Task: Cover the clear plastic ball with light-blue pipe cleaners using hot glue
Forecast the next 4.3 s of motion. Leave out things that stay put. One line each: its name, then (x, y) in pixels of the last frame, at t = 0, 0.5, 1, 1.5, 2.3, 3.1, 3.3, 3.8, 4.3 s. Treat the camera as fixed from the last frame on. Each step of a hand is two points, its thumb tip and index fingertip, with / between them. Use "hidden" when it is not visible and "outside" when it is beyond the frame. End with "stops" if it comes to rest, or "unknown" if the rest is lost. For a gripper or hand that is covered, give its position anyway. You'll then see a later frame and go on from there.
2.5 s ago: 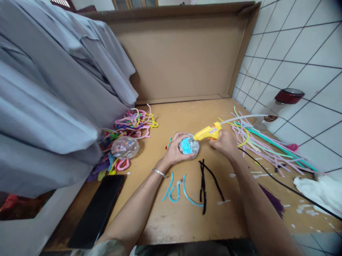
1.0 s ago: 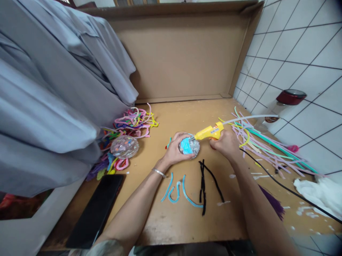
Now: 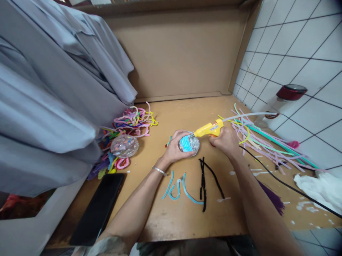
yellow hot glue gun: (210, 129) (209, 129) (209, 130) (209, 130) (209, 130) (219, 133) (217, 133) (219, 136) (219, 136)
right hand: (210, 136)/(216, 135) (210, 137)/(215, 136) (210, 137)/(214, 137) (210, 138)/(214, 137) (209, 138)/(213, 137) (217, 137)/(226, 137) (216, 137)/(227, 138) (209, 130)/(206, 129) (194, 138)/(188, 138)

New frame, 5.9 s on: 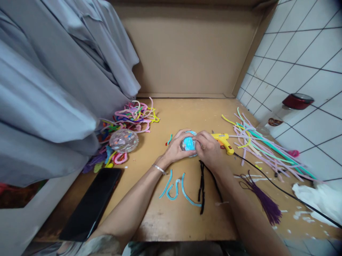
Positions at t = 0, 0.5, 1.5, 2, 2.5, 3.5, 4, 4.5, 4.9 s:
left hand: (197, 153)/(194, 137) (195, 154)/(194, 137) (194, 152)/(193, 136) (193, 151)/(192, 135) (193, 150)/(190, 135) (194, 151)/(192, 135) (194, 152)/(190, 133) (192, 149)/(192, 133) (193, 146)/(190, 132)
right hand: (198, 141)/(191, 141) (198, 142)/(190, 141) (196, 144)/(190, 143) (196, 144)/(188, 138) (195, 144)/(187, 138) (198, 142)/(189, 138) (198, 142)/(189, 139) (196, 141)/(192, 140) (183, 159)/(181, 163)

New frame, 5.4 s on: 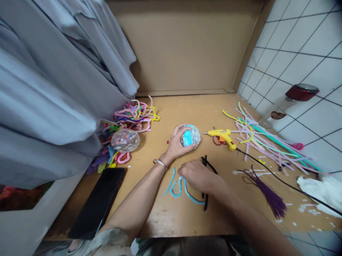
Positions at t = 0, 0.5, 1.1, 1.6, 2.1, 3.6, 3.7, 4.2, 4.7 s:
yellow hot glue gun: (222, 135) (222, 135) (222, 135) (222, 135) (222, 135) (220, 134) (220, 134) (218, 125) (214, 127)
long light-blue pipe cleaner: (189, 196) (198, 166) (213, 145) (211, 134) (209, 141) (196, 169) stops
right hand: (188, 175)/(185, 181) (192, 152)/(192, 152) (199, 138)/(201, 137) (204, 134)/(200, 134) (200, 136)/(198, 135) (217, 137)/(229, 138) (219, 137)/(228, 139) (218, 131)/(224, 130) (217, 133)/(220, 134)

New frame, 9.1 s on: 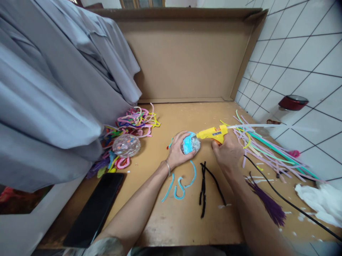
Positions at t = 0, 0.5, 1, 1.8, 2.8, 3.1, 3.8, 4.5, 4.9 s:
yellow hot glue gun: (214, 133) (213, 133) (214, 133) (216, 141) (222, 143) stops
long light-blue pipe cleaner: (195, 175) (195, 175) (195, 175) (195, 175) (201, 179) (210, 155) (208, 151) (198, 162) (197, 167)
right hand: (217, 140)/(220, 140) (216, 140)/(219, 140) (216, 140)/(220, 139) (216, 144)/(224, 142) (194, 163)/(191, 162) (201, 147)/(198, 142) (200, 144)/(196, 144) (199, 148)/(193, 148) (196, 150)/(190, 151)

